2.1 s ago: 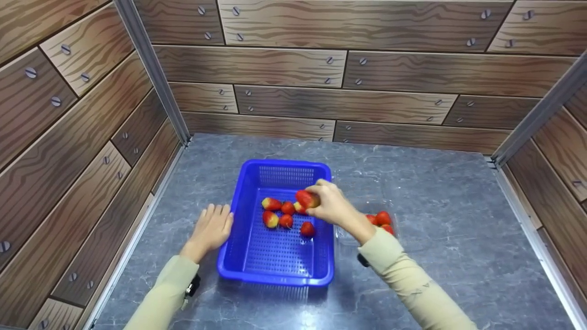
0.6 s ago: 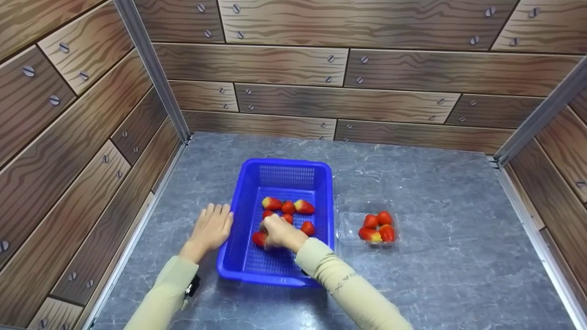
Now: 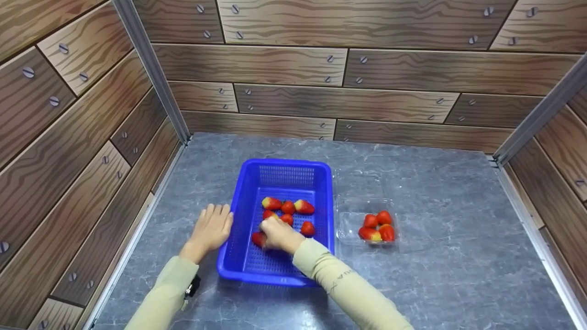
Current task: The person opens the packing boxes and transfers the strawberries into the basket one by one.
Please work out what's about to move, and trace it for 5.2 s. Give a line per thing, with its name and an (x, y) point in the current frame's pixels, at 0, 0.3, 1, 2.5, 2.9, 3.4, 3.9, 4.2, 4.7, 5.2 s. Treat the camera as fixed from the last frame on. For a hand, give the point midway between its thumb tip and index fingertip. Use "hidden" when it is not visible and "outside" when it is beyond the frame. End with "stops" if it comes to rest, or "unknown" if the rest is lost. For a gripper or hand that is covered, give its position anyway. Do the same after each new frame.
small round red strawberry: (371, 221) (371, 221) (371, 221) (371, 221) (371, 221) (368, 221) (368, 218) (366, 216) (359, 208) (336, 194)
right hand: (275, 245) (274, 244) (275, 231) (372, 217) (380, 222) (378, 223) (375, 221) (373, 220) (367, 213) (343, 199)

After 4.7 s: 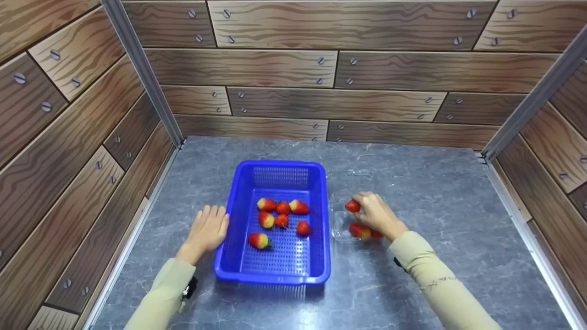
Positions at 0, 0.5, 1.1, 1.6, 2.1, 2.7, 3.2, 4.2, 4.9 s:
small round red strawberry: (353, 206) (330, 193) (295, 205) (282, 228) (280, 241) (279, 241) (275, 252) stops
right hand: (360, 211) (337, 198) (303, 208) (293, 234) (292, 245) (291, 245) (295, 243) (338, 205) (365, 232)

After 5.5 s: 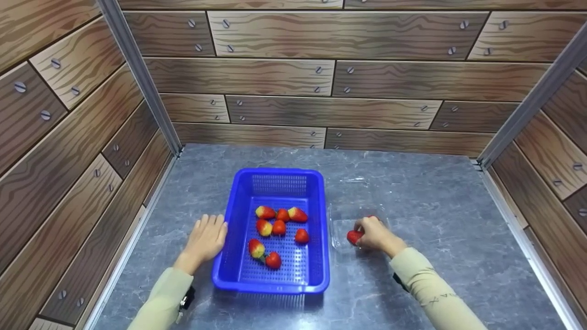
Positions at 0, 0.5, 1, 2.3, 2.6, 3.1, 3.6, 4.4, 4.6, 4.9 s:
large red strawberry with yellow top: (356, 237) (356, 233) (355, 217) (294, 248) (292, 252) stops
right hand: (365, 240) (364, 236) (363, 221) (304, 252) (305, 256) (308, 254) (306, 255) (317, 217) (334, 204) (368, 202)

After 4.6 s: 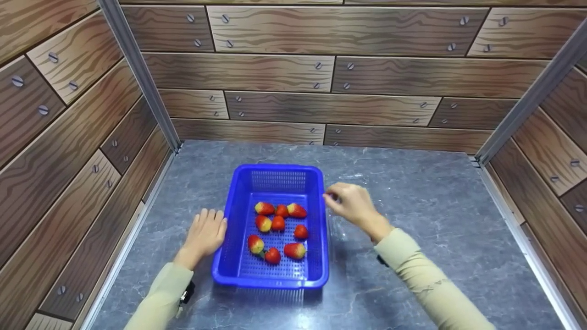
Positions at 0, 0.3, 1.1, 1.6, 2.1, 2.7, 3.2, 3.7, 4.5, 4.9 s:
small round red strawberry: (371, 218) (371, 218) (368, 219) (366, 219) (364, 212) (361, 206) (366, 219) (363, 206) (298, 217) (266, 255)
right hand: (333, 200) (367, 198) (373, 223) (373, 225) (368, 218) (365, 209) (370, 221) (366, 210) (302, 222) (274, 257)

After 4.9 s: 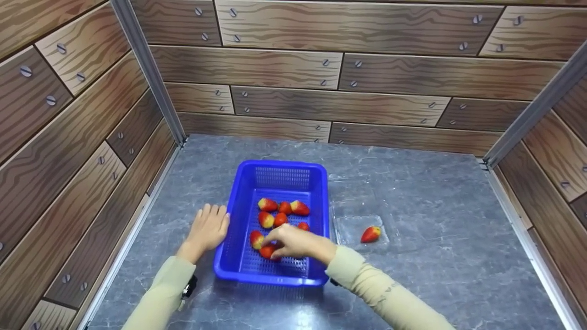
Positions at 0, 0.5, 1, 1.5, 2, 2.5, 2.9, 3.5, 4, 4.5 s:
small round red strawberry: (268, 251) (260, 265) (258, 263) stops
large red strawberry with yellow top: (371, 235) (371, 235) (371, 235) (371, 235) (371, 235) (371, 235) (371, 235) (372, 236) (369, 234) (368, 223)
right hand: (276, 253) (270, 267) (268, 263) (268, 259) (285, 241) (328, 211) (364, 224) (377, 238) (383, 240) (379, 231)

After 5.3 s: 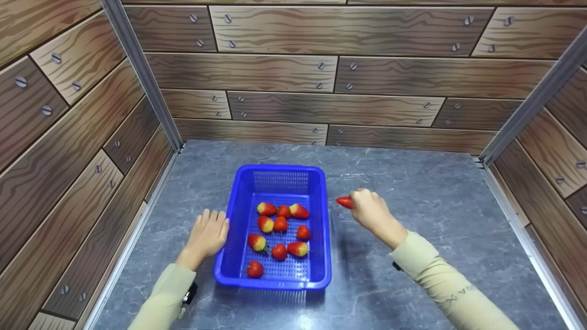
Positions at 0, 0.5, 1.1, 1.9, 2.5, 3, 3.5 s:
large red strawberry with yellow top: (347, 203) (304, 226) (282, 268) stops
right hand: (362, 210) (314, 233) (297, 276) (296, 274) (289, 257) (320, 228) (330, 235)

